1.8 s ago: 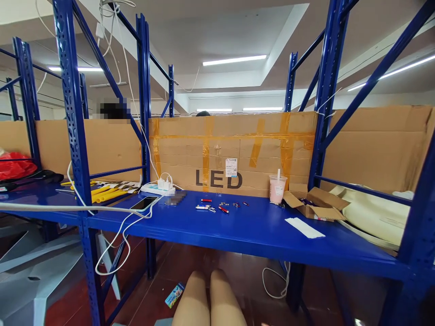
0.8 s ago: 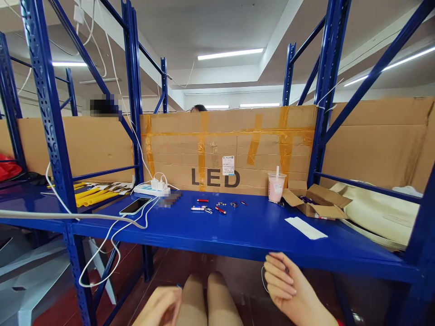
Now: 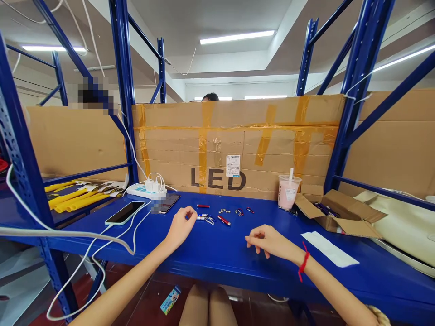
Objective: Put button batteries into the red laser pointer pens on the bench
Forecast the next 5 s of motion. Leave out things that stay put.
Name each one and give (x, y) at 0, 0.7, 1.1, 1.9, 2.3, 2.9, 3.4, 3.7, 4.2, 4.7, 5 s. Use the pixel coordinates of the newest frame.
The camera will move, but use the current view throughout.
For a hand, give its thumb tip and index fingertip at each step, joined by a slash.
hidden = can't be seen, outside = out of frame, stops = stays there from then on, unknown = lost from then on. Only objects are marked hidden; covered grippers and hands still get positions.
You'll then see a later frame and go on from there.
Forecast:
red laser pointer pen: (203, 206) (203, 206) (205, 204) (211, 214) (212, 219) (212, 221) (214, 220) (214, 220) (215, 220) (213, 217) (211, 218)
silver button battery: hidden hidden hidden hidden hidden hidden hidden hidden (224, 212) (218, 208) (215, 210)
left hand: (195, 212)/(194, 220) (210, 194)/(211, 195) (203, 203)/(205, 204) (214, 215)/(212, 214) (213, 220)/(209, 220) (213, 221)/(210, 221) (215, 220)/(212, 221) (215, 220)/(211, 221) (216, 219)/(213, 221) stops
right hand: (244, 238)/(249, 248) (227, 207)/(221, 207) (226, 210)/(220, 209) (223, 213)/(220, 212) (223, 213)/(221, 213) (223, 212)/(221, 214) (224, 213)/(221, 214) (224, 213)/(221, 214) (223, 213)/(225, 215) (218, 205)/(219, 209) (215, 209)/(217, 212)

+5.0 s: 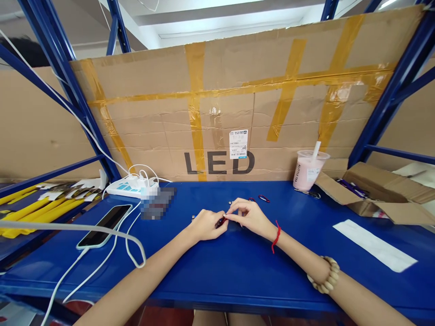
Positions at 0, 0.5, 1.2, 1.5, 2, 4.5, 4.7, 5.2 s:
left hand: (225, 221)/(220, 224) (225, 220)/(222, 223) (225, 215)/(222, 217) (226, 217)/(222, 218) (223, 210)/(215, 217) unknown

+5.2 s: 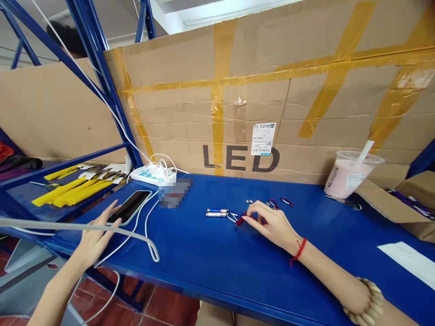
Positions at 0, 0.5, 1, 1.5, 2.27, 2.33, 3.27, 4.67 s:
red laser pointer pen: (240, 221) (239, 220) (239, 220) (240, 221) (240, 222) (240, 222) (240, 221) (236, 204)
left hand: (119, 218)/(118, 201) (112, 216)/(117, 206) (120, 216)/(124, 209) (113, 220)/(116, 211) (119, 222)/(124, 210) (119, 221)/(125, 211) (203, 316)/(210, 315) (240, 206)/(241, 199)
right hand: (246, 217)/(248, 218) (246, 217)/(249, 218) (246, 217)/(249, 218) (246, 217)/(249, 218) (246, 217)/(249, 219) (246, 217)/(249, 219) (247, 217)/(249, 218) (261, 203)/(256, 199)

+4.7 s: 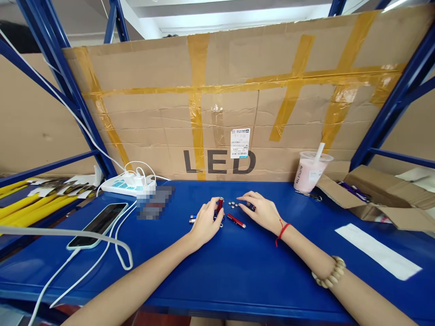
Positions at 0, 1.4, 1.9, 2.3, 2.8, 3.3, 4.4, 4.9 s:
red laser pointer pen: (219, 207) (224, 217) stops
silver button battery: hidden hidden hidden hidden hidden (238, 211) (228, 211) hidden
left hand: (222, 209)/(223, 202) (229, 215)/(227, 220) (227, 213)/(226, 221) (226, 211)/(226, 215) (226, 212)/(229, 210) (227, 214)/(230, 213) (229, 219)/(230, 216) (227, 214)/(230, 215)
right hand: (241, 204)/(237, 200) (232, 207)/(230, 206) (230, 212)/(227, 211) (238, 200)/(234, 201) (241, 208)/(238, 208) (239, 211)/(240, 211) (231, 212)/(229, 212) (247, 195)/(245, 193)

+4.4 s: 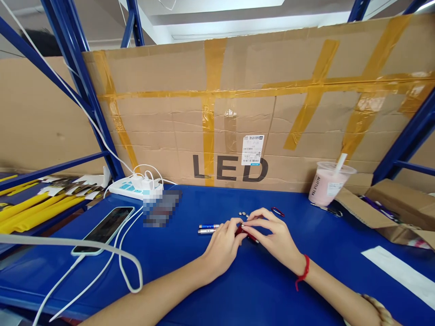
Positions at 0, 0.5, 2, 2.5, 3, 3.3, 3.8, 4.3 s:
right hand: (247, 227)/(243, 226) (262, 208)/(259, 205) (255, 218)/(251, 216) (254, 219)/(249, 217) (253, 219)/(247, 218) (253, 219)/(247, 218) (251, 221)/(246, 220) (252, 222)/(246, 222)

